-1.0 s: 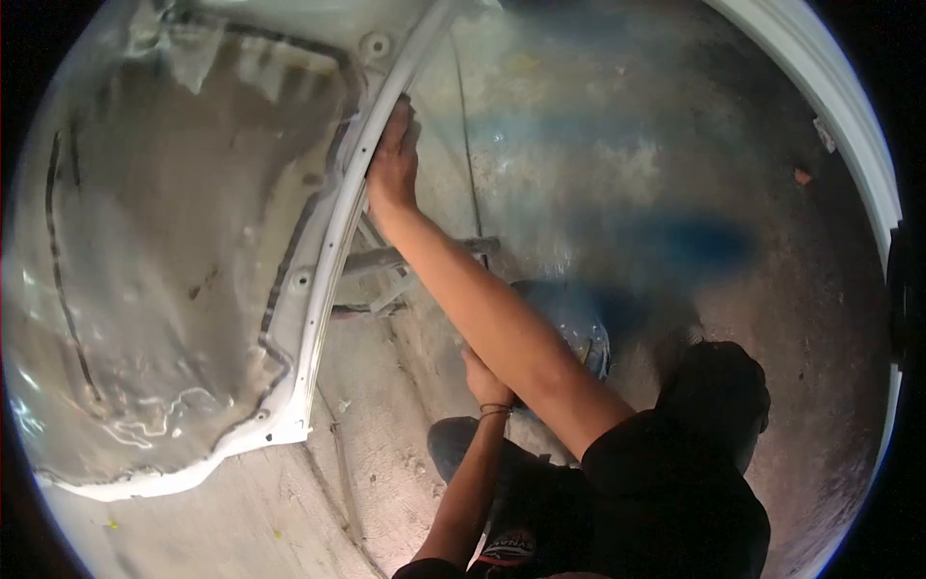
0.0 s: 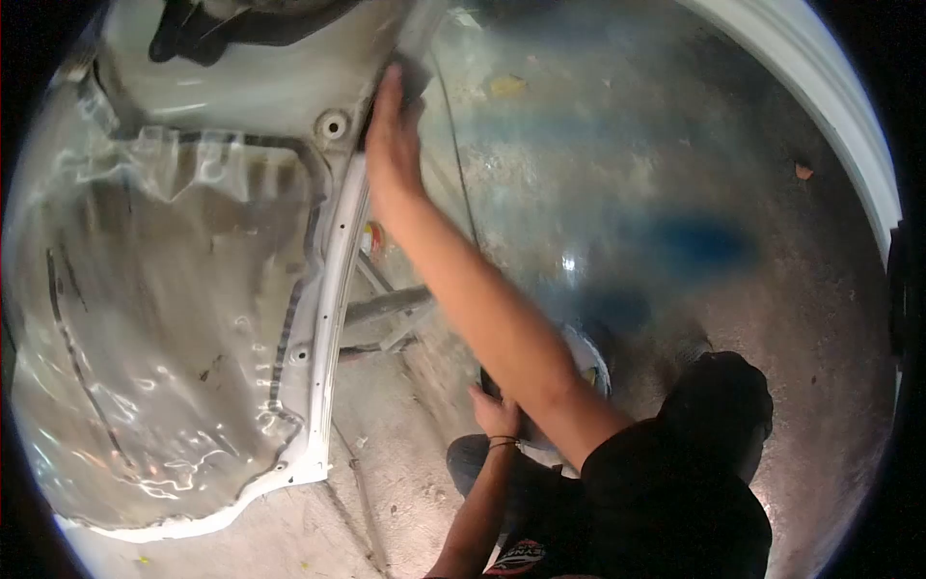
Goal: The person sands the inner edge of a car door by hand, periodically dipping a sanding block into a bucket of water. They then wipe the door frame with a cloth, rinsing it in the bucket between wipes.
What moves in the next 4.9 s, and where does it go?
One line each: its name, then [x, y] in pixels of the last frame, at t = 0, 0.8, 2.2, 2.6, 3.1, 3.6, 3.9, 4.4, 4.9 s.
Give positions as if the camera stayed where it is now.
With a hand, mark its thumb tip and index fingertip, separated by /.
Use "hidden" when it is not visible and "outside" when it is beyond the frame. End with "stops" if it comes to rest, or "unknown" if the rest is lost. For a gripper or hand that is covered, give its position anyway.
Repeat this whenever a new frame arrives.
blue bucket: [550, 385] [536, 391] [525, 405] stops
pink cloth: hidden hidden hidden [521, 403] [518, 399] [475, 415] [508, 393] [532, 418] [538, 381]
left hand: [505, 386]/[480, 383] [491, 390]/[476, 378] [481, 391]/[463, 379] [486, 390]/[467, 378] [478, 397]/[455, 384] [492, 410]/[485, 396] [483, 412]/[469, 391] [531, 438]/[500, 405] [531, 389]/[527, 378]
right hand: [391, 81]/[408, 82] [389, 171]/[420, 165] [574, 350]/[573, 328] [507, 387]/[502, 374] [541, 399]/[539, 382] [448, 442]/[451, 417] [540, 396]/[520, 372] [519, 397]/[515, 384] [544, 399]/[550, 387]

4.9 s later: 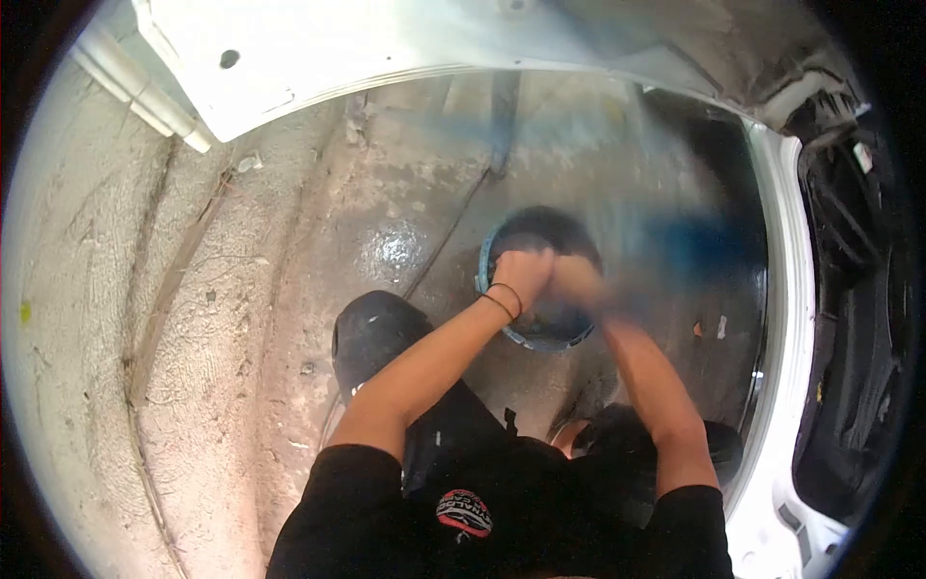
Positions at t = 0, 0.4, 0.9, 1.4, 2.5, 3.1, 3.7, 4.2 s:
blue bucket: [541, 278] [541, 278] [541, 278] [541, 278] [541, 278] [520, 271] [414, 244] [443, 242]
pink cloth: [551, 271] [553, 278] [557, 284] [569, 264] [554, 267] [571, 272] [613, 250] [587, 279]
left hand: [538, 272]/[538, 261] [542, 276]/[545, 262] [550, 284]/[548, 274] [554, 260]/[556, 243] [536, 259]/[537, 251] [468, 238]/[461, 220] [348, 227]/[329, 216] [576, 252]/[578, 248]
right hand: [540, 289]/[547, 284] [555, 292]/[562, 293] [559, 297]/[570, 290] [565, 273]/[573, 270] [544, 264]/[562, 250] [560, 286]/[581, 257] [599, 268]/[618, 241] [591, 282]/[592, 265]

